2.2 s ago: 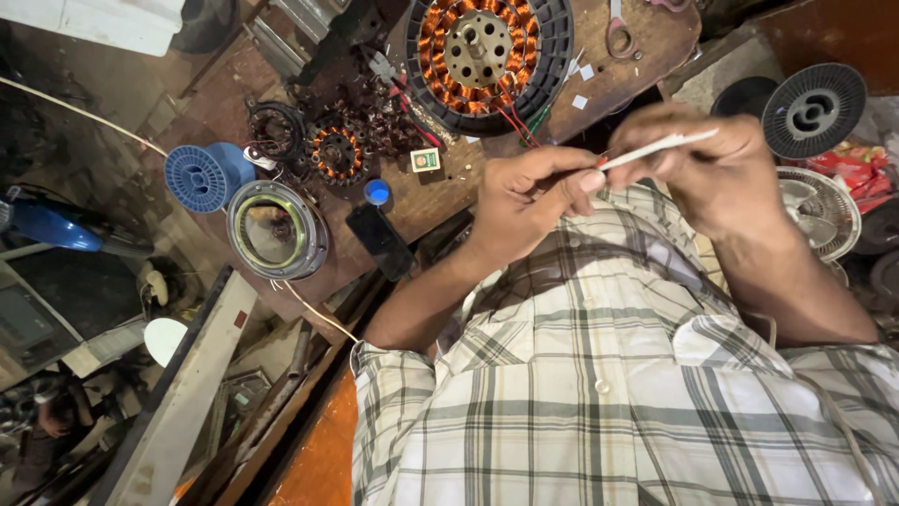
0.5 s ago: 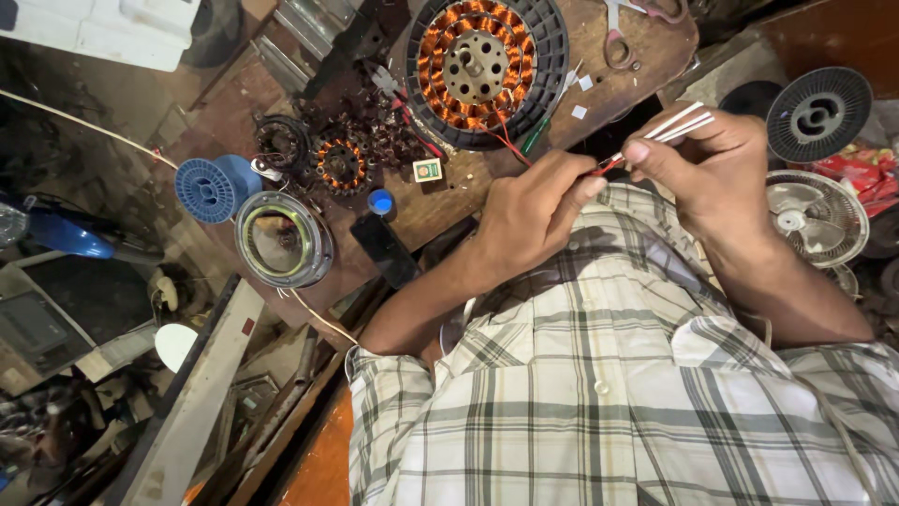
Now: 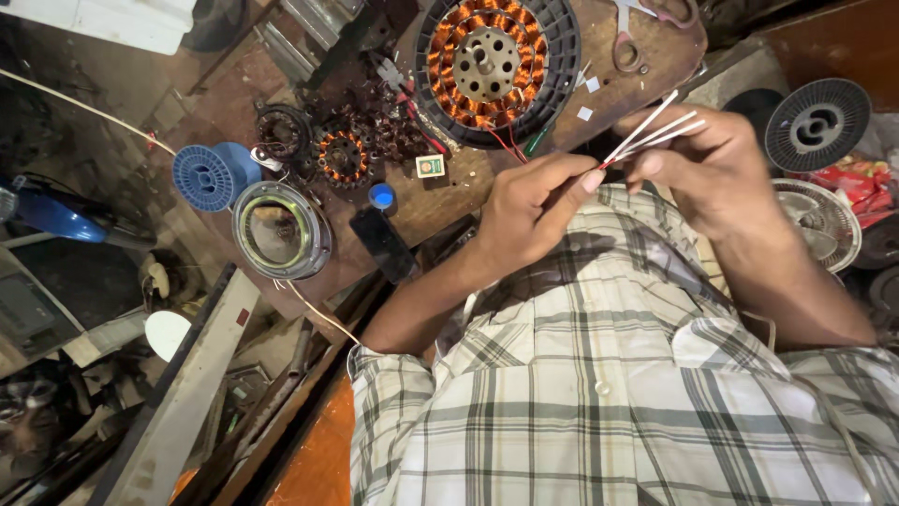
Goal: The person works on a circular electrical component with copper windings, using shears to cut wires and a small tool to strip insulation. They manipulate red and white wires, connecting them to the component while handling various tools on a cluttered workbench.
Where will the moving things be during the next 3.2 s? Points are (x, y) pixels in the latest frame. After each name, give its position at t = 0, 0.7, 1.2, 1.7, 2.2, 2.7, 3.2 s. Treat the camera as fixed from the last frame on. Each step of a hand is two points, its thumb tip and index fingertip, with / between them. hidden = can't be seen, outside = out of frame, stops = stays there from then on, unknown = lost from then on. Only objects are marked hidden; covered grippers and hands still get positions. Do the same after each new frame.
white-sleeved red lead wire: (663, 138) (653, 133) (658, 143) (666, 138) (638, 155) (619, 167) (600, 178)
white-sleeved red lead wire: (642, 126) (636, 116) (646, 126) (657, 120) (613, 111) (635, 117) (656, 122)
left hand: (596, 182)/(596, 166) (596, 177)/(603, 170) (596, 180)/(603, 176) (584, 174)/(587, 156) (578, 162)/(575, 151) (587, 181)/(586, 147) (576, 178)/(576, 158)
right hand: (640, 157)/(637, 141) (624, 160)/(620, 139) (621, 160)/(620, 144) (609, 148)/(618, 142) (614, 130)/(613, 120) (688, 57)/(650, 81) (621, 137)/(615, 125)

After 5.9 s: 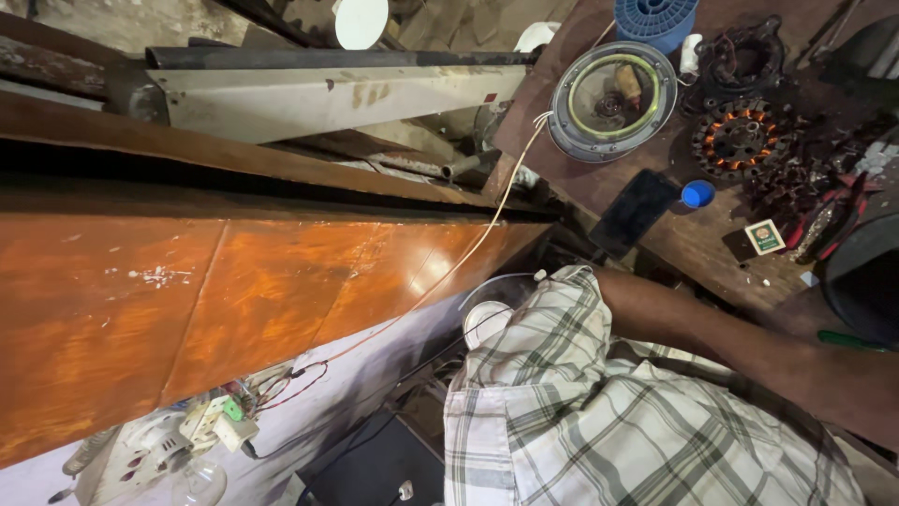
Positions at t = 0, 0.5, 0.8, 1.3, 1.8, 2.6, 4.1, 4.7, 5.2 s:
white-sleeved red lead wire: hidden hidden hidden outside outside outside (840, 399) (853, 394) (890, 379)

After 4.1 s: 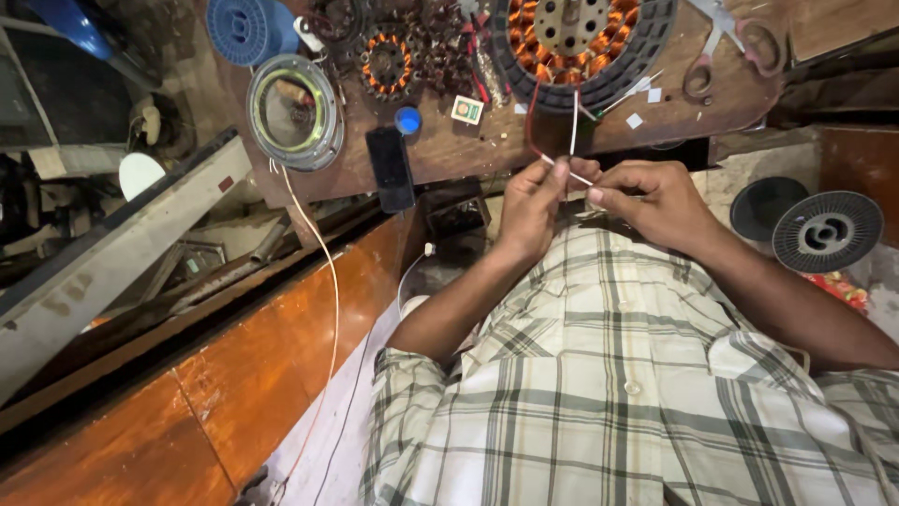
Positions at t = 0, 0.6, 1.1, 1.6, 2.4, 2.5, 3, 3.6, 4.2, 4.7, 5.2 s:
white-sleeved red lead wire: (566, 170) (565, 160) (568, 132) (568, 121) (564, 115) (566, 118) (564, 120) (557, 100) stops
white-sleeved red lead wire: hidden hidden hidden hidden hidden hidden hidden (608, 112) (591, 99) (580, 116) (542, 135)
left hand: (560, 159)/(580, 167) (563, 155)/(579, 153) (564, 138)/(572, 141) (573, 128)/(567, 133) (578, 152)/(563, 145) (585, 163)/(578, 162) (563, 177)/(552, 154) (616, 130)/(631, 133) (618, 119)/(619, 133) (589, 156)/(604, 146) (523, 166)/(530, 145)
right hand: (597, 200)/(595, 195) (575, 206)/(570, 196) (578, 220)/(567, 211) (580, 219)/(571, 213) (605, 178)/(599, 163) (612, 140)/(613, 128) (600, 125)/(606, 113) (657, 180)/(685, 131) (666, 194)/(679, 148) (640, 196)/(645, 147) (568, 104)/(569, 85)

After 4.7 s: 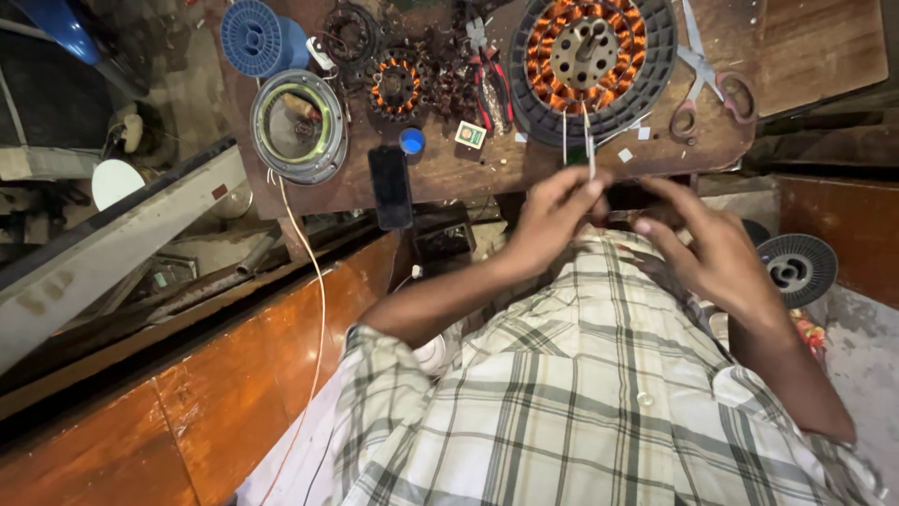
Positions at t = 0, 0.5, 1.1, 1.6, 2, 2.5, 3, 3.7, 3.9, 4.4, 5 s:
white-sleeved red lead wire: (590, 146) (555, 161) (536, 137) (535, 125) (540, 128) (593, 156) (594, 128) (596, 121) (595, 120) (595, 130) (641, 119)
left hand: (598, 184)/(610, 177) (534, 190)/(542, 170) (488, 189)/(512, 166) (461, 183)/(498, 139) (480, 133)/(482, 127) (598, 217)/(605, 190) (622, 145)/(618, 164) (617, 135)/(615, 150) (620, 131)/(606, 152) (569, 146)/(569, 120) (594, 107)/(613, 84)
right hand: (646, 225)/(651, 179) (583, 133)/(586, 114) (587, 137)/(592, 132) (581, 121)/(594, 105) (591, 134)/(592, 132) (609, 190)/(597, 185) (638, 197)/(656, 180) (650, 186)/(666, 176) (647, 186)/(661, 174) (614, 180)/(627, 140) (637, 130)/(646, 123)

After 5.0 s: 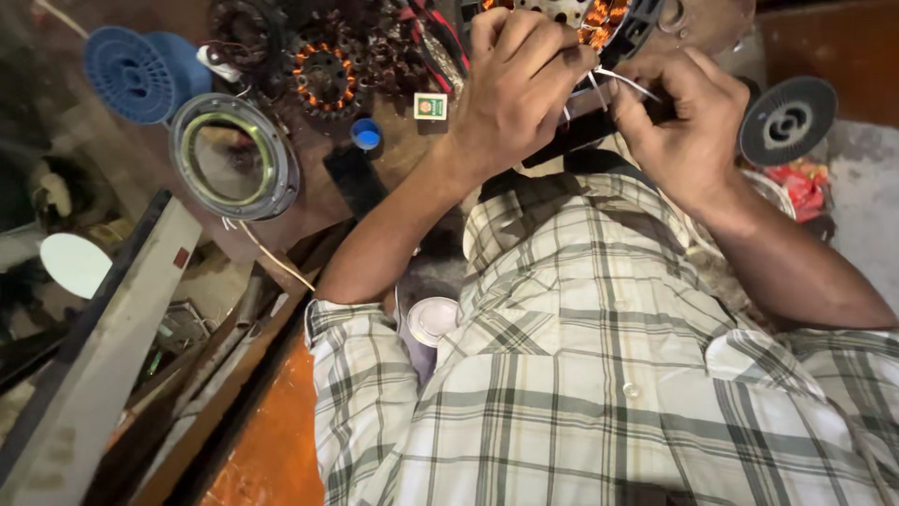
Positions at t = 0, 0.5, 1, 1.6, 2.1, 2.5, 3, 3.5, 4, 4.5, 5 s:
white-sleeved red lead wire: (628, 83) (648, 82) (626, 76) (623, 79) (647, 83) (647, 84) (644, 83) (644, 83) (646, 83) (624, 75) hidden
white-sleeved red lead wire: (598, 91) (598, 91) (598, 91) (598, 91) (598, 91) (598, 91) (598, 91) (598, 91) (598, 91) (598, 91) (604, 111)
left hand: (573, 81)/(590, 52) (582, 74)/(606, 42) (579, 76)/(602, 49) (578, 81)/(607, 53) (575, 82)/(606, 53) (577, 80)/(605, 54) (580, 84)/(605, 56) (576, 88)/(601, 59) (566, 85)/(600, 22) (575, 83)/(598, 21) (592, 60)/(595, 25)
right hand: (622, 88)/(631, 78) (637, 83)/(650, 85) (637, 83)/(634, 81) (623, 89)/(623, 86) (638, 89)/(643, 78) (640, 88)/(639, 78) (635, 86)/(639, 79) (635, 88)/(650, 86) (648, 102)/(658, 94) (636, 89)/(639, 87) (608, 102)/(618, 85)

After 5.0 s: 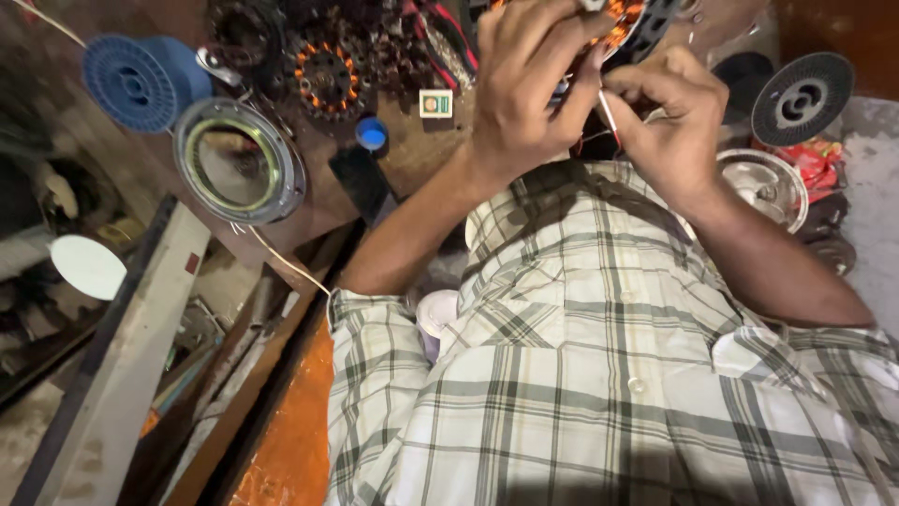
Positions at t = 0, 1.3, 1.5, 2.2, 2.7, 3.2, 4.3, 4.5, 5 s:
white-sleeved red lead wire: (607, 111) (616, 106) (600, 86) (653, 98) (667, 60) (695, 46) (680, 25) (686, 26) (688, 25)
left hand: (594, 59)/(595, 24) (620, 134)/(634, 115) (581, 132)/(589, 102) (665, 159)/(678, 152) (645, 133)/(647, 137) (716, 74)/(723, 65) (625, 53)/(640, 15) (630, 48)/(639, 13) (625, 47)/(636, 8)
right hand: (611, 97)/(621, 80) (653, 61)/(623, 19) (657, 47)/(657, 27) (654, 55)/(638, 76) (680, 75)/(659, 59) (754, 47)/outside (693, 31)/(671, 9) (673, 34)/(666, 10) (682, 26)/(678, 10)

